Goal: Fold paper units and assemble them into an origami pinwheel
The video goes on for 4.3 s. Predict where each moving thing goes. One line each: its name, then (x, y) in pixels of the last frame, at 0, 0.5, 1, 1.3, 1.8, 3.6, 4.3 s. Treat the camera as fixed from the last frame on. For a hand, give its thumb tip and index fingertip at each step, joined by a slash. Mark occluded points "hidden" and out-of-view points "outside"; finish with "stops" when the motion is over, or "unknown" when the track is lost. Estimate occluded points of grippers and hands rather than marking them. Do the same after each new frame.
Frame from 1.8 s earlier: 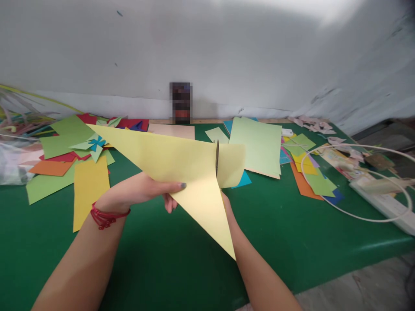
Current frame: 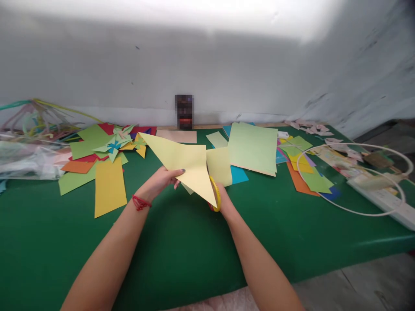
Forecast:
large pale yellow paper sheet: (187, 162) (179, 176) (176, 176) (171, 178) (172, 179) (180, 181) (176, 179)
red and yellow handled scissors: (211, 177) (208, 187) (205, 186) (205, 187) (207, 193) stops
pale yellow paper offcut strip: (219, 165) (215, 169) (215, 167) (216, 168) (216, 168) (223, 172) (217, 166)
left hand: (185, 173)/(185, 175) (180, 187)/(180, 189) (169, 182)/(170, 190) (167, 184)/(166, 196) (168, 186)/(166, 196) (172, 186)/(174, 191) (167, 185)/(171, 182)

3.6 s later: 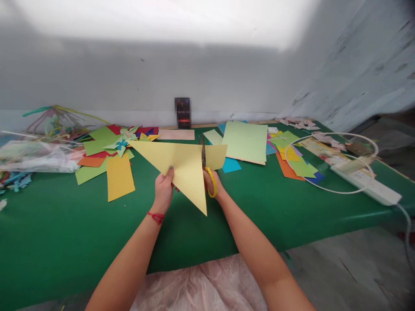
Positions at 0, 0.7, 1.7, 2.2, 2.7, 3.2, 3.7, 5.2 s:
left hand: (174, 168)/(175, 174) (170, 167)/(173, 167) (175, 168)/(176, 163) (177, 169)/(179, 164) (178, 169)/(179, 165) (178, 169)/(179, 165) (177, 169)/(178, 164) (183, 170)/(184, 166)

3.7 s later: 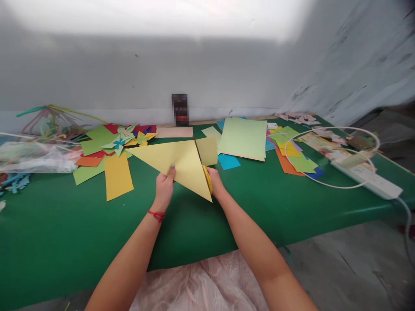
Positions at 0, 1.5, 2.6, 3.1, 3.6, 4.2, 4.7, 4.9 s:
large pale yellow paper sheet: (180, 162) (185, 166) (182, 166) (188, 170) (192, 172) (192, 172) (196, 179) (197, 181)
red and yellow handled scissors: (206, 174) (209, 172) (246, 154) stops
pale yellow paper offcut strip: (207, 150) (215, 156) (253, 166) stops
left hand: (175, 167)/(176, 163) (180, 168)/(182, 164) (175, 168)/(176, 166) (186, 172)/(185, 170) (160, 163)/(162, 164) (166, 165)/(149, 151) (177, 171)/(179, 167) (181, 175)/(184, 173)
right hand: (200, 172)/(201, 177) (199, 168)/(199, 175) (233, 155)/(232, 158) (198, 171)/(196, 172) (203, 171)/(202, 173) (203, 171)/(206, 174) (202, 175)/(208, 178) (203, 174)/(210, 179)

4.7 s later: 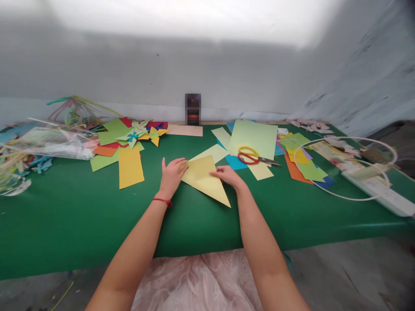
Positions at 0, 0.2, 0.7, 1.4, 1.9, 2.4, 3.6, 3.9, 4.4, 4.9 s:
large pale yellow paper sheet: (204, 176) (205, 178) (208, 177) (201, 170) (224, 144) (207, 154) (195, 153) (199, 152) (199, 155) (197, 158)
pale green paper strip: (215, 153) (215, 153) (215, 153) (215, 153) (199, 158) (174, 141) stops
left hand: (187, 167)/(189, 163) (190, 171)/(192, 169) (189, 168)/(189, 167) (174, 164)/(176, 161) (202, 177)/(203, 166) (202, 175)/(202, 159) (179, 171)/(188, 163) (188, 172)/(194, 165) (188, 172)/(192, 171) (189, 175)/(192, 166)
right hand: (210, 173)/(216, 177) (211, 172)/(217, 177) (216, 169)/(213, 173) (219, 166)/(219, 166) (232, 156)/(233, 155) (213, 165)/(217, 157) (211, 166)/(207, 168) (215, 166)/(212, 166) (213, 167)/(212, 170) (208, 170)/(210, 174)

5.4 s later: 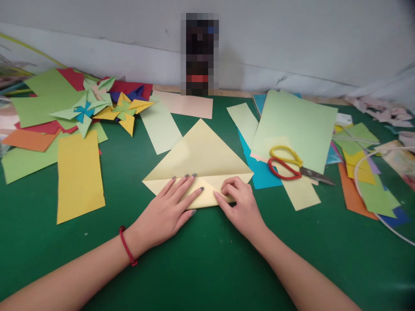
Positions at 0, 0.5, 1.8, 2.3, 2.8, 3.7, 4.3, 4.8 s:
large pale yellow paper sheet: (200, 168) (199, 169) (199, 168) (198, 169) (199, 169) (197, 172) (215, 190) (227, 156)
left hand: (193, 210)/(204, 189) (192, 208)/(205, 189) (201, 219)/(206, 189) (199, 207)/(206, 188) (189, 205)/(206, 189) (183, 203)/(197, 186) (169, 196)/(198, 187) (204, 232)/(218, 219)
right hand: (219, 192)/(224, 199) (219, 192)/(223, 199) (207, 202)/(203, 190) (231, 203)/(217, 189) (228, 202)/(210, 192) (232, 194)/(222, 190) (243, 185)/(236, 165) (228, 197)/(235, 168)

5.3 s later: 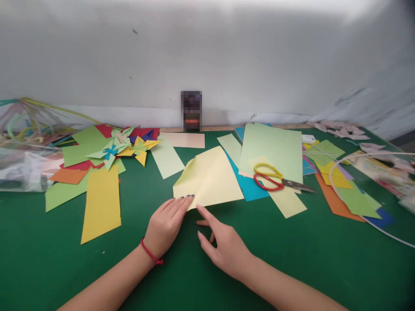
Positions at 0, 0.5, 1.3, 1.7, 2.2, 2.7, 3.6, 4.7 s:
large pale yellow paper sheet: (209, 180) (206, 197) (201, 209) (197, 204) (201, 209) (195, 201) stops
left hand: (183, 212)/(195, 199) (168, 203)/(181, 200) (191, 195)/(198, 180) (191, 196)/(200, 182) (192, 195)/(196, 178) (183, 205)/(188, 206) (193, 215)/(198, 206) (197, 219)/(200, 205)
right hand: (204, 234)/(199, 205) (230, 197)/(229, 179) (219, 215)/(216, 218) (215, 219)/(212, 221) (223, 232)/(219, 231) (218, 212)/(220, 216) (216, 210)/(217, 215) (207, 218)/(210, 215)

